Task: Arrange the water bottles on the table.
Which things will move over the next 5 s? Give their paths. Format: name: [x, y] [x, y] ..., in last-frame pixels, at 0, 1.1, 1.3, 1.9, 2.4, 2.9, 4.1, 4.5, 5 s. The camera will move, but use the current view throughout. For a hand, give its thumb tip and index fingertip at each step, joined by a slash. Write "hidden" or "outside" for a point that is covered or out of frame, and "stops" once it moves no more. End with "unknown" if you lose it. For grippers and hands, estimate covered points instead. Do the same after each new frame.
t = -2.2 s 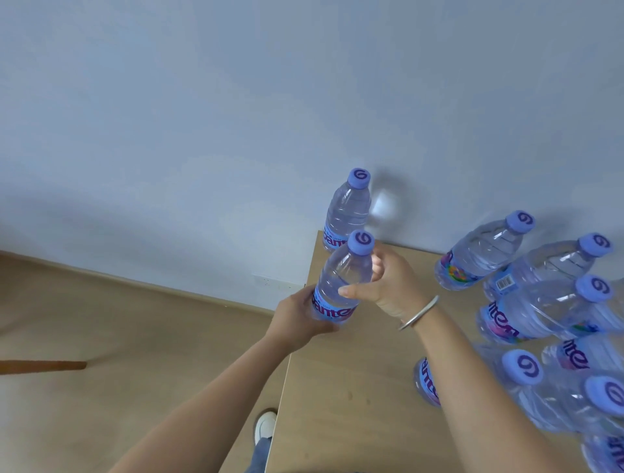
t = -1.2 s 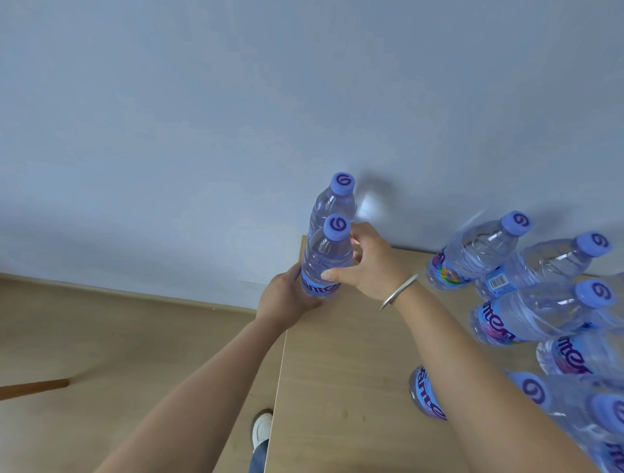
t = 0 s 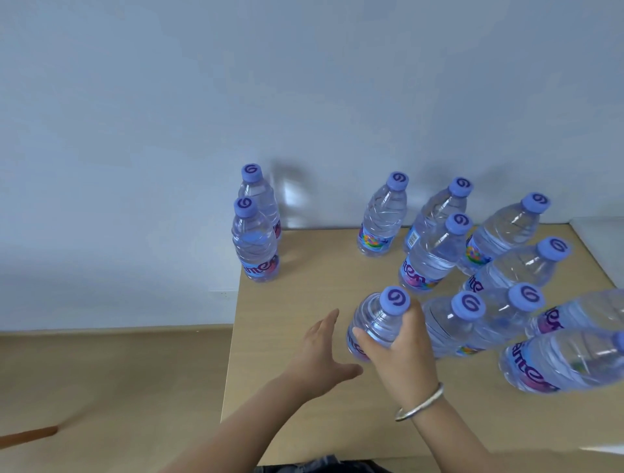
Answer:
clear water bottle with blue cap: [376, 324] [326, 305] [317, 316] [264, 306] [248, 293] [248, 279] [252, 274] stops
clear water bottle with blue cap: [446, 325] [446, 325] [446, 325] [446, 325] [446, 325] [446, 325] [446, 325] [439, 326] [424, 312]
left hand: [361, 365]/[334, 304] [329, 399]/[335, 354] [334, 404]/[318, 347] [278, 357]/[265, 320] [263, 328]/[251, 299] [264, 315]/[252, 290] [333, 347]/[313, 326] [390, 369]/[371, 337] [396, 366]/[370, 327]
right hand: [355, 330]/[383, 292] [320, 261]/[311, 237] [296, 290]/[304, 255] [236, 319]/[255, 279] [223, 308]/[240, 267] [225, 293]/[243, 256] [421, 335]/[447, 299] [415, 340]/[460, 302] [400, 308]/[434, 278]

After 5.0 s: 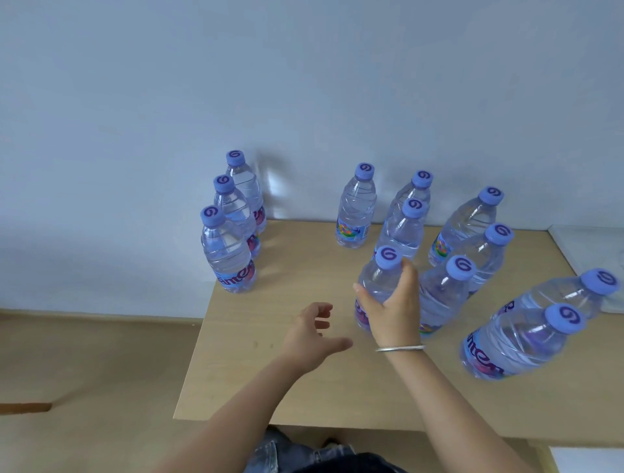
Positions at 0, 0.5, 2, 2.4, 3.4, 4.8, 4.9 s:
clear water bottle with blue cap: [377, 288] [351, 293] [223, 301] [218, 296] [218, 286] stops
left hand: [351, 340]/[333, 305] [335, 368]/[347, 324] [240, 353]/[233, 311] [231, 343]/[222, 311] [235, 328]/[224, 299] [312, 264]/[298, 243] [313, 266]/[298, 245]
right hand: [355, 283]/[389, 258] [344, 294]/[347, 245] [199, 321]/[215, 269] [197, 310]/[218, 266] [199, 303]/[216, 262] [334, 195]/[363, 187] [331, 195]/[357, 186]

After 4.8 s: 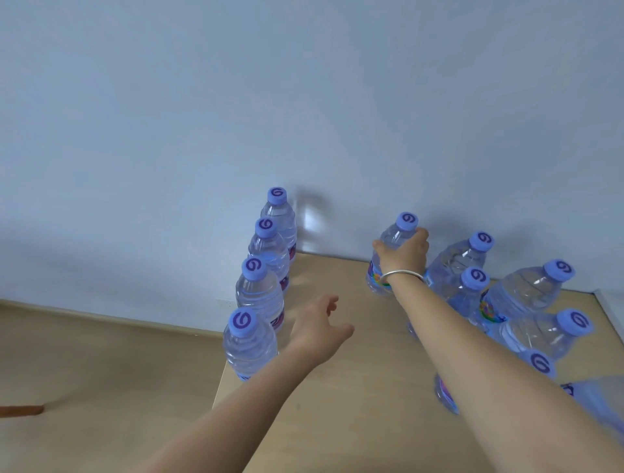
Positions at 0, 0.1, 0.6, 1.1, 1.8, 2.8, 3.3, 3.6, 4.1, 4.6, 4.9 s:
clear water bottle with blue cap: [392, 253] [389, 258] [393, 303] [381, 322] [370, 325] [338, 267] [321, 243] [316, 238] [314, 235] stops
left hand: [350, 322]/[334, 292] [352, 325]/[333, 294] [366, 403]/[370, 341] [382, 422]/[340, 349] [360, 426]/[349, 357] [347, 330]/[333, 302] [337, 292]/[310, 275] [333, 283]/[308, 269] [330, 281]/[305, 265] [356, 309]/[328, 285] [370, 332]/[352, 303]
right hand: [376, 241]/[407, 234] [374, 243]/[402, 234] [412, 292]/[393, 240] [374, 309]/[375, 273] [353, 299]/[369, 260] [328, 267]/[340, 239] [312, 247]/[319, 222] [310, 241]/[319, 213] [307, 239]/[318, 211] [366, 256]/[383, 237] [439, 290]/[489, 277]

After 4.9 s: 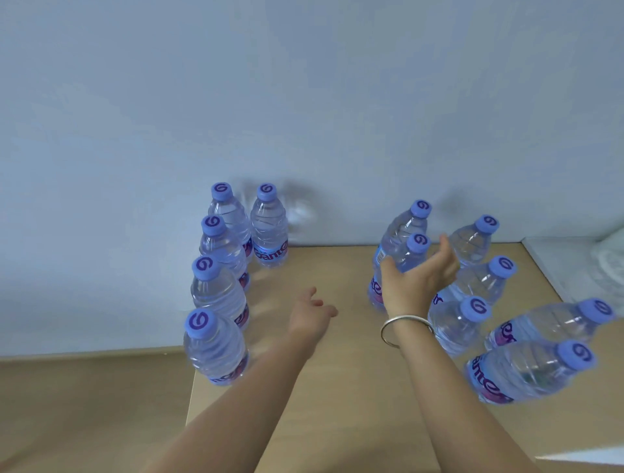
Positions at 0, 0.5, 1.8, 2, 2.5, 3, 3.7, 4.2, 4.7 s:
clear water bottle with blue cap: [399, 269] [391, 276] [315, 289] [309, 287] [284, 268] [271, 259] stops
left hand: [335, 310]/[315, 287] [340, 339]/[324, 300] [324, 370]/[308, 323] [323, 352]/[304, 317] [303, 330]/[279, 299] [297, 316]/[268, 292] [296, 303]/[265, 288] [289, 307]/[261, 289] [327, 306]/[310, 286]
right hand: [390, 258]/[431, 239] [380, 258]/[405, 255] [296, 278]/[312, 244] [290, 281]/[306, 244] [266, 269]/[285, 236] [255, 264]/[271, 235] [252, 264]/[267, 230] [252, 268]/[272, 228] [391, 219]/[435, 216]

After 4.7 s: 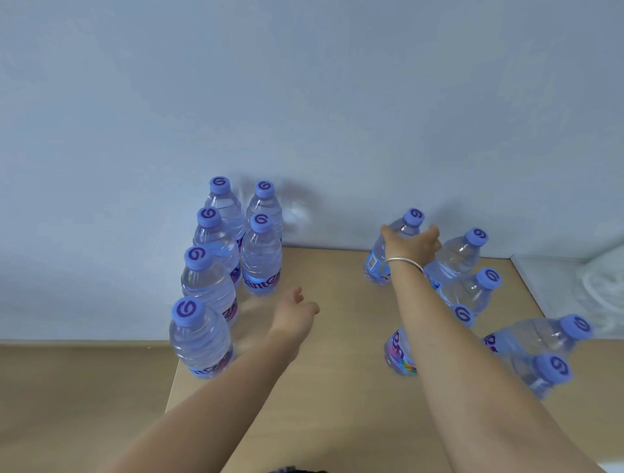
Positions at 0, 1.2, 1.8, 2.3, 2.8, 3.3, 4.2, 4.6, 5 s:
clear water bottle with blue cap: [393, 247] [338, 296] [324, 286] [305, 308] [289, 319] [276, 307] [260, 295] [257, 293] [256, 292]
left hand: [316, 307]/[300, 287] [295, 310]/[333, 342] [282, 327]/[291, 318] [298, 401]/[307, 356] [283, 400]/[292, 361] [279, 367]/[271, 336] [274, 354]/[254, 326] [277, 344]/[253, 324] [279, 344]/[251, 324]
right hand: [385, 226]/[428, 226] [356, 284]/[342, 241] [321, 248]/[331, 236] [295, 270]/[291, 254] [278, 289]/[285, 261] [261, 305]/[261, 270] [255, 298]/[256, 262] [253, 298]/[254, 257] [251, 299]/[254, 256]

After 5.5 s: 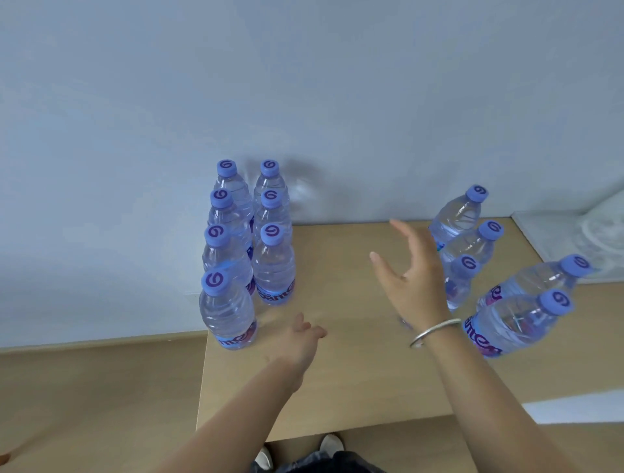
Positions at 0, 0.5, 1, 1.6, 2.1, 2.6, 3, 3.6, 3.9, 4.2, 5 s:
clear water bottle with blue cap: [449, 286] [437, 293] [419, 279] [346, 289] [310, 287] [295, 301] [280, 304] stops
left hand: [325, 330]/[304, 315] [364, 326]/[350, 304] [361, 323]/[357, 311] [302, 317]/[354, 338] [273, 325]/[315, 322] [274, 342]/[286, 322] [279, 356]/[271, 316] [278, 360]/[266, 324] [280, 358]/[267, 326] [281, 355]/[271, 323] [357, 359]/[361, 346]
right hand: [373, 252]/[390, 221] [418, 279]/[454, 270] [404, 278]/[417, 251] [366, 297]/[332, 242] [300, 284]/[304, 238] [280, 308]/[281, 274] [268, 318]/[270, 281] [263, 325]/[267, 289] [263, 322]/[269, 285] [265, 322]/[269, 281] [439, 298]/[459, 287]

